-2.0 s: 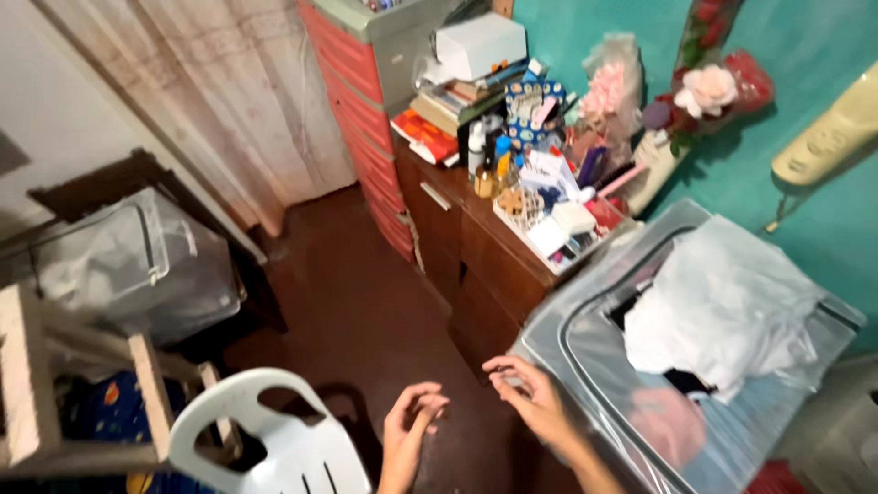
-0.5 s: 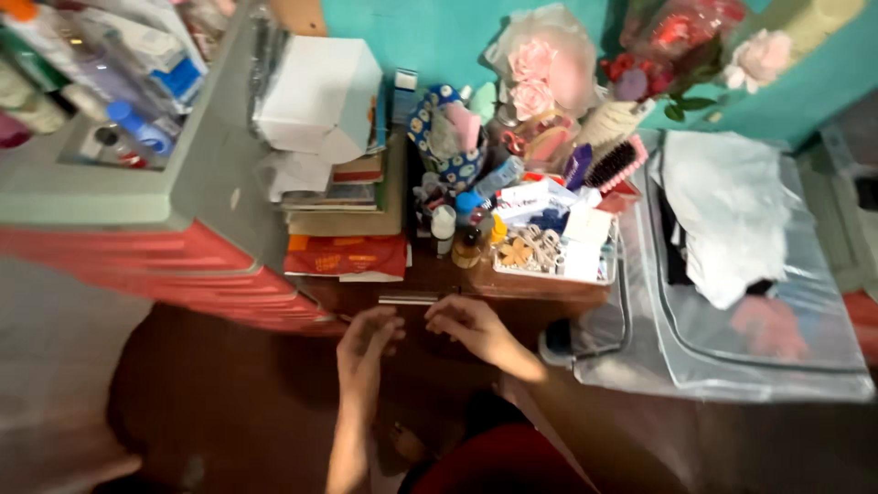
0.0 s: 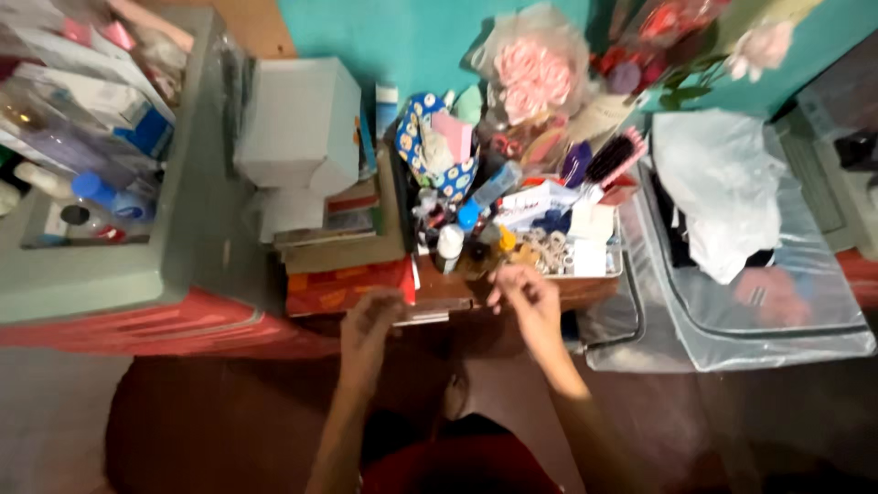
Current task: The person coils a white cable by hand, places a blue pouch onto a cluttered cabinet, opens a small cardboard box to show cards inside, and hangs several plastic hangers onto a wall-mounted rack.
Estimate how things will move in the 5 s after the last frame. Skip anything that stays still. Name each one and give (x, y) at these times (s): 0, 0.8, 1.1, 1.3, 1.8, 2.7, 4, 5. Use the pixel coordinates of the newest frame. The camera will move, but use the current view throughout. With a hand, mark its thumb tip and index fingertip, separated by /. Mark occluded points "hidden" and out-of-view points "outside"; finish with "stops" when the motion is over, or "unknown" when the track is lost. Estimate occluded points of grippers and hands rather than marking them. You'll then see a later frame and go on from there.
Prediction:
small blue and white carton: (387, 106) (387, 106) (381, 90) (363, 71) (433, 335) (486, 466) (492, 439) (485, 419)
left hand: (396, 308)/(400, 299) (332, 236)/(335, 225) (325, 246)/(328, 234) (333, 249)/(336, 234) (407, 362)/(426, 332) (472, 453)/(463, 477) (478, 463)/(506, 418) (470, 422)/(483, 396)
right hand: (503, 275)/(494, 281) (371, 101)/(388, 93) (367, 94)/(385, 93) (362, 79)/(381, 60) (436, 365)/(467, 326) outside/(538, 490) (516, 465)/(522, 452) (504, 446)/(505, 441)

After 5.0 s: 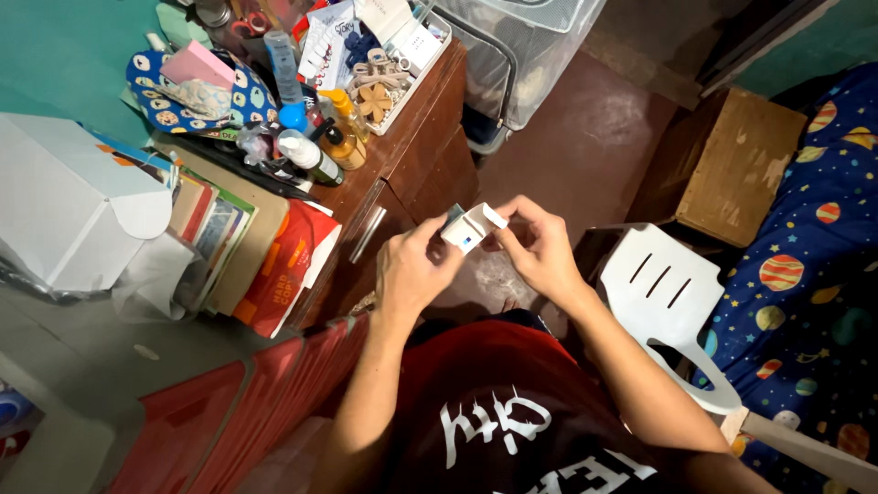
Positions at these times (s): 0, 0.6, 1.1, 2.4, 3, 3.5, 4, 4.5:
small blue and white carton: (468, 228) (463, 222) (448, 218) (473, 221) (542, 223) (590, 228) (591, 234) (583, 235)
left hand: (457, 239)/(448, 215) (448, 226)/(453, 207) (447, 229)/(452, 204) (452, 215)/(465, 226) (554, 244)/(535, 195) (589, 255)/(590, 207) (597, 249)/(581, 208) (581, 250)/(571, 211)
right hand: (495, 226)/(493, 223) (496, 228)/(503, 208) (489, 251)/(454, 220) (489, 245)/(495, 193) (574, 209)/(574, 175) (639, 204)/(616, 200) (633, 199)/(607, 177) (624, 206)/(589, 194)

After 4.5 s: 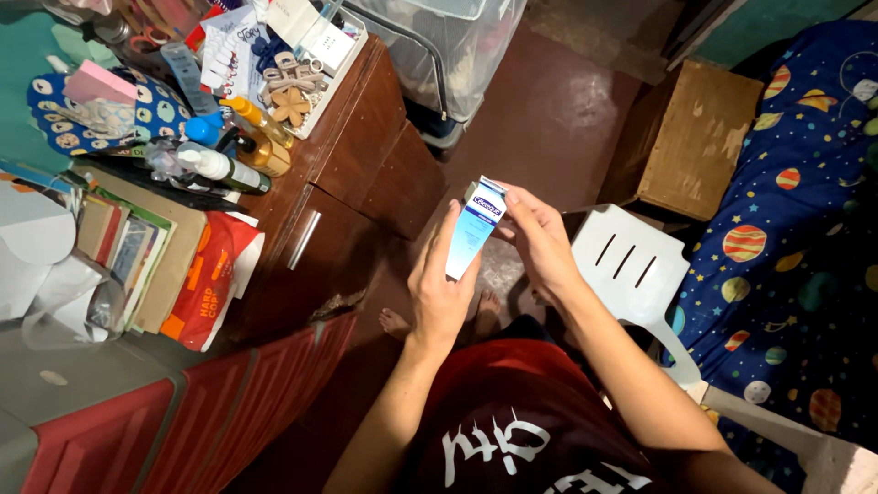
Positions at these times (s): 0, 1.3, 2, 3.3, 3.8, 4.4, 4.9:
small blue and white carton: (475, 228) (358, 264) (90, 127) (96, 134) (108, 133) (52, 135) outside
left hand: (473, 243)/(451, 204) (351, 282)/(323, 240) (140, 255)/(104, 240) (145, 250)/(122, 231) (149, 248)/(132, 232) (125, 241)/(105, 226) (83, 236)/(57, 218)
right hand: (513, 194)/(485, 185) (379, 221)/(363, 227) (88, 131)/(122, 112) (80, 127)/(116, 112) (94, 130)/(129, 111) (51, 153)/(76, 123) outside

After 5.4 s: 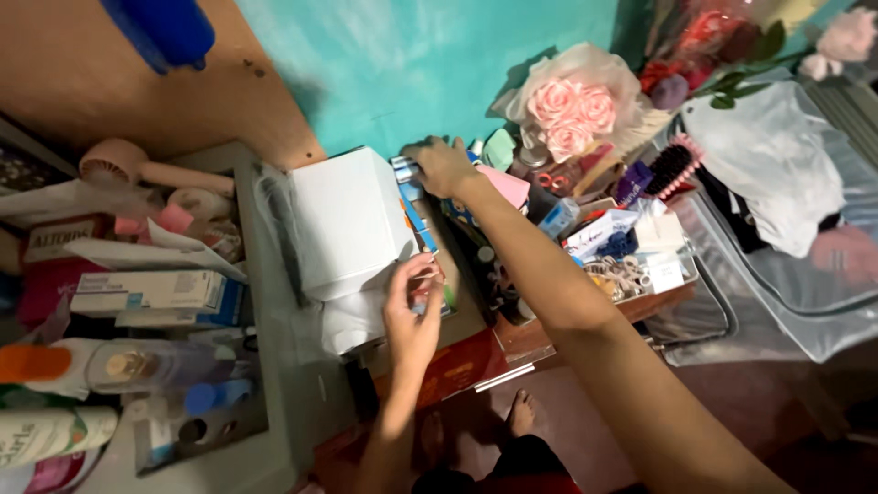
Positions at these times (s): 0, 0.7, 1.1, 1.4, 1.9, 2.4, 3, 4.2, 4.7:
green Monopoly Deal card box: hidden hidden (463, 205) (473, 193) (454, 211) (518, 375) (627, 456) (611, 490) outside
left hand: (438, 277)/(429, 258) (462, 284)/(456, 269) (456, 306)/(454, 291) (453, 325)/(453, 308) (448, 336)/(449, 321) (507, 399)/(512, 373) (620, 479)/(607, 442) outside/(611, 473) outside/(611, 473)
right hand: (414, 179)/(402, 153) (446, 162)/(441, 150) (478, 239)/(473, 232) (474, 224)/(480, 223) (472, 248)/(484, 232) (536, 401)/(535, 387) (629, 488)/(636, 479) outside outside

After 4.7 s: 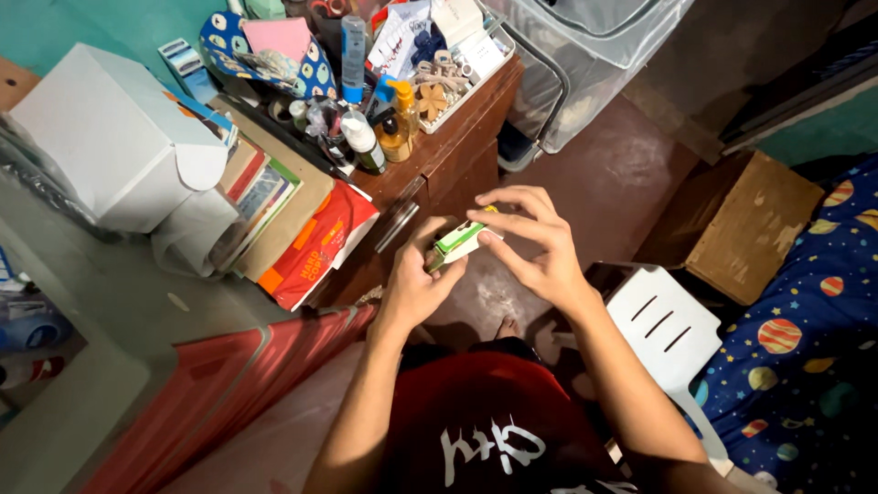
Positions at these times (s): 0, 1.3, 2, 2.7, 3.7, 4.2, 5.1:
green Monopoly Deal card box: (461, 242) (578, 294) (553, 284) (475, 257) (603, 246) (632, 273) (579, 279)
left hand: (464, 256)/(457, 228) (569, 317)/(563, 278) (531, 294)/(529, 273) (466, 278)/(464, 249) (604, 275)/(581, 215) (626, 290)/(606, 233) (567, 288)/(557, 249)
right hand: (483, 240)/(475, 218) (591, 256)/(602, 258) (578, 287)/(570, 272) (498, 259)/(487, 242) (646, 218)/(632, 221) (671, 227)/(671, 216) (611, 255)/(608, 255)

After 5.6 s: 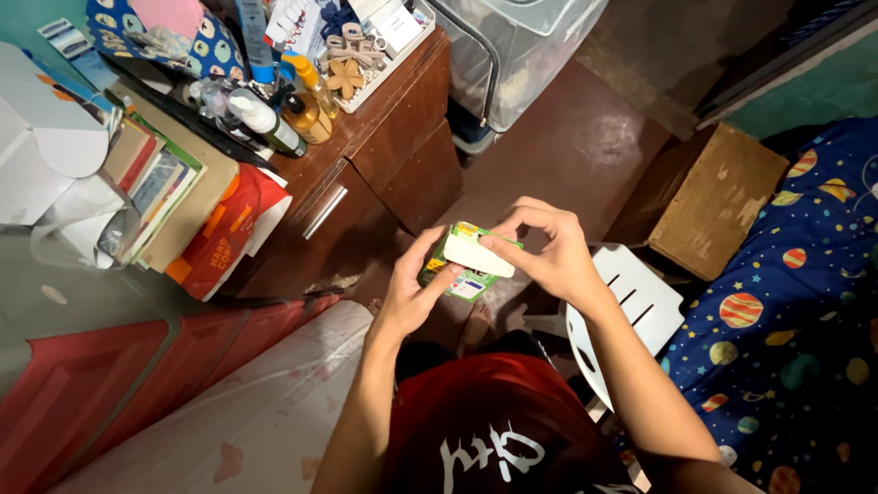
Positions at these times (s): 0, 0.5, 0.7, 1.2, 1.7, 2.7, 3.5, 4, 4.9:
green Monopoly Deal card box: (471, 261) (467, 272) (472, 268) (459, 249) (469, 248) (467, 246) (473, 252) (390, 253) (222, 189)
left hand: (459, 267)/(453, 229) (462, 248)/(467, 255) (468, 253)/(465, 265) (467, 257)/(451, 250) (475, 263)/(457, 244) (479, 261)/(459, 245) (470, 253)/(459, 226) (378, 250)/(366, 230) (185, 182)/(192, 173)
right hand: (489, 244)/(496, 238) (500, 228)/(487, 244) (487, 240)/(486, 223) (485, 252)/(484, 230) (492, 260)/(487, 237) (489, 243)/(487, 231) (483, 239)/(494, 218) (401, 237)/(395, 212) (241, 160)/(240, 154)

